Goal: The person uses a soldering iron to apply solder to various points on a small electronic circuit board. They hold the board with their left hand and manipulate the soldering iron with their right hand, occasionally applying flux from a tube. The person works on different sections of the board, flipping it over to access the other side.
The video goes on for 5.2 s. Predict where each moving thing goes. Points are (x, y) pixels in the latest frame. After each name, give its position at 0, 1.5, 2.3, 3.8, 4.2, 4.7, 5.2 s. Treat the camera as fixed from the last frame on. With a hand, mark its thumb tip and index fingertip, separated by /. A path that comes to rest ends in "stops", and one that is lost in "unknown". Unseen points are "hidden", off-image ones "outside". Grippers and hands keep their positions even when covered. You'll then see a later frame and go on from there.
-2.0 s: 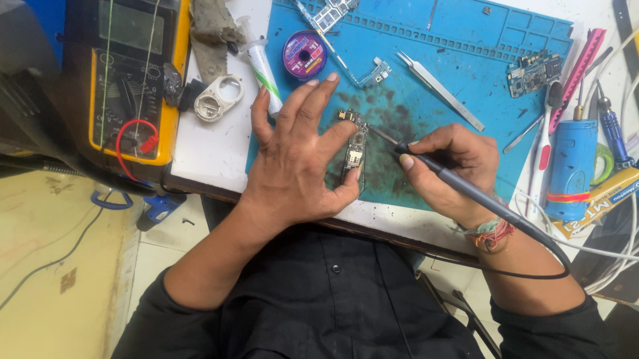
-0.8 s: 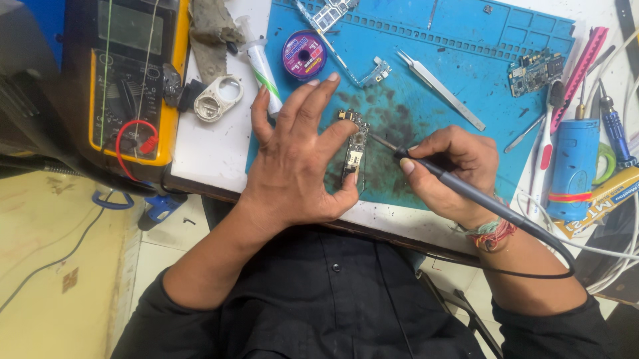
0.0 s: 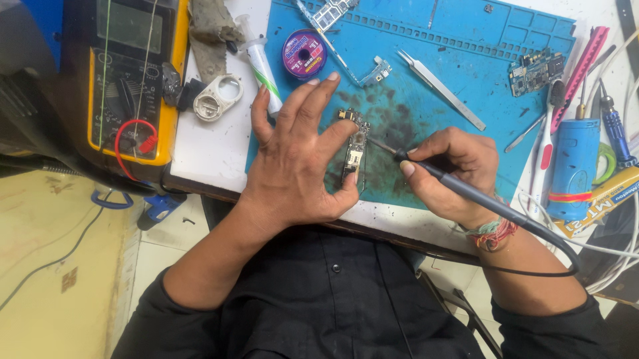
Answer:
soldering iron: (454, 183) (456, 183) (454, 184) (467, 166) (474, 157) (477, 156) (510, 154)
narrow dark circuit board: (355, 151) (357, 140) (357, 140) (357, 133) (359, 131) (377, 140) (448, 82)
left hand: (354, 177)/(350, 133) (350, 162)/(351, 121) (351, 163)/(348, 127) (351, 157)/(337, 127) (345, 153)/(333, 124) (353, 152)/(352, 141) (402, 95)/(423, 51)
right hand: (409, 164)/(419, 158) (410, 160)/(422, 156) (407, 163)/(419, 158) (423, 132)/(432, 111) (432, 123)/(444, 99) (441, 119)/(461, 92) (473, 120)/(512, 95)

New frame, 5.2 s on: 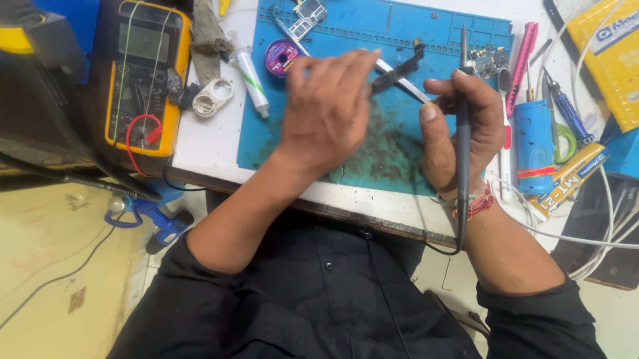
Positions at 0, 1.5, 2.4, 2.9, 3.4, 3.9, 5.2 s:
soldering iron: (463, 135) (437, 125) (423, 184) (425, 174) (430, 169) (452, 175) (432, 169)
narrow dark circuit board: (395, 74) (412, 93) stops
blue circuit board with long thin arm: (307, 17) (338, 116) (337, 126) (338, 127) (336, 126) (339, 124) (345, 128)
left hand: (364, 90)/(374, 53) (370, 153)/(385, 134) (341, 159)/(323, 107) (343, 159)/(331, 152) (345, 160)/(310, 88) (340, 146)/(326, 111) (351, 157)/(334, 121)
right hand: (429, 109)/(456, 83) (418, 106)/(435, 74) (380, 161)/(388, 154) (389, 150)/(397, 140) (395, 145)/(405, 133) (423, 144)/(439, 128) (396, 141)/(402, 128)

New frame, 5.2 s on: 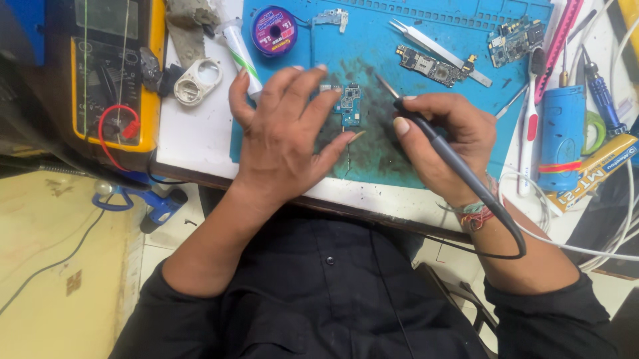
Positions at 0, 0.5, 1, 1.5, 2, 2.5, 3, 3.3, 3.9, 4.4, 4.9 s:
soldering iron: (445, 152) (437, 162) (434, 160) (432, 160) (432, 159) (432, 159) (431, 159) (431, 159) (438, 161) (389, 113) (389, 113)
left hand: (352, 137)/(333, 94) (345, 136)/(329, 105) (344, 134)/(335, 114) (342, 133)/(335, 113) (342, 133)/(336, 112) (343, 132)/(336, 113) (342, 133)/(337, 113) (341, 135)/(338, 112) (346, 138)/(335, 109) (259, 75)/(214, 24) (260, 79)/(203, 5)
right hand: (405, 119)/(411, 103) (386, 135)/(396, 126) (383, 137)/(393, 129) (380, 139)/(389, 130) (381, 139)/(389, 131) (380, 138)/(387, 130) (379, 138)/(386, 129) (381, 134)/(390, 122) (385, 121)/(399, 112) (401, 107)/(403, 86) (454, 72)/(461, 61)

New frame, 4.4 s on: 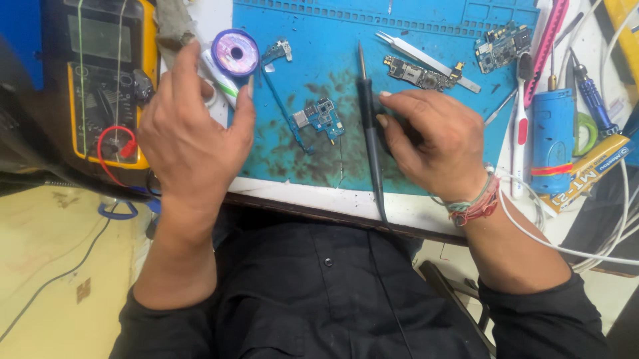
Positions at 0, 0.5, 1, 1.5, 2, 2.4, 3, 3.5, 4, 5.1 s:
metal tweezers: (428, 62) (423, 55) (424, 67) (442, 52) (494, 37) (450, 75) (404, 151) (400, 144) stops
white and green flux syringe: (220, 78) (217, 63) (224, 60) (191, 58) (250, 73) (261, 68) (273, 76) (280, 81) stops
left hand: (243, 91)/(195, 44) (244, 94)/(184, 26) (242, 86)/(195, 22) (217, 89)/(118, 34) (279, 89)/(156, 41) (283, 87)/(197, 20) (273, 76)/(226, 20) (279, 77)/(235, 21) (280, 78)/(236, 20) (282, 77)/(239, 26)
right hand: (385, 118)/(385, 98) (436, 82)/(442, 72) (434, 80)/(431, 60) (456, 73)/(454, 53) (501, 55)/(503, 44) (466, 88)/(460, 61) (371, 152)/(368, 130) (364, 145)/(364, 126) stops

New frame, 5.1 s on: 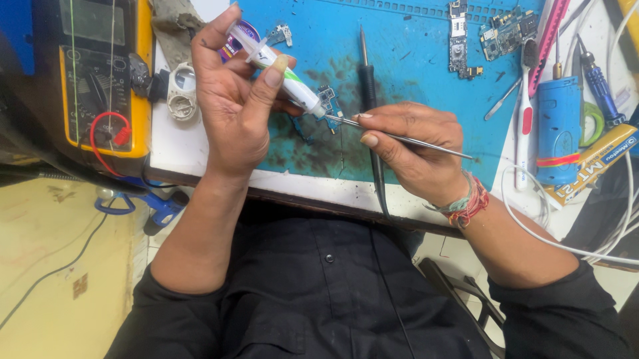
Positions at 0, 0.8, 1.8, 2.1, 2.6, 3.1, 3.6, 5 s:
metal tweezers: (400, 138) (416, 129) (412, 128) (402, 129) (405, 133) (392, 148) (374, 167) (384, 160)
white and green flux syringe: (280, 72) (204, 43) (209, 70) stops
left hand: (279, 68)/(235, 15) (237, 54)/outside (331, 136)/(310, 103) stops
right hand: (365, 137)/(363, 118) (374, 121)/(374, 107) (370, 120)/(370, 109) (365, 123)/(366, 107) (366, 123)/(367, 113) (358, 135)/(356, 121) (353, 143)/(342, 129) (360, 141)/(359, 126)

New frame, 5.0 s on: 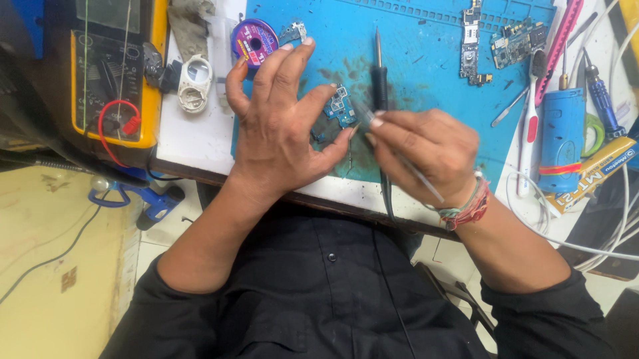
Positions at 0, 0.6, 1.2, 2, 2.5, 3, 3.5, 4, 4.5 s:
soldering iron: (381, 108) (381, 108) (393, 119) (466, 125) (439, 125) (445, 140) (428, 150) (449, 151) (438, 152)
metal tweezers: (401, 156) (445, 39) stops
left hand: (344, 131)/(325, 96) (343, 131)/(325, 90) (343, 132)/(327, 93) (343, 134)/(326, 94) (341, 133)/(326, 93) (342, 135)/(324, 94) (345, 134)/(325, 95) (344, 133)/(329, 100) (338, 132)/(332, 107)
right hand: (376, 136)/(378, 121) (392, 118)/(416, 82) (386, 124)/(392, 103) (444, 96)/(472, 72) (410, 96)/(426, 91) (415, 109)/(418, 99) (408, 130)/(405, 119) (415, 121)/(420, 108) (393, 132)/(397, 120)

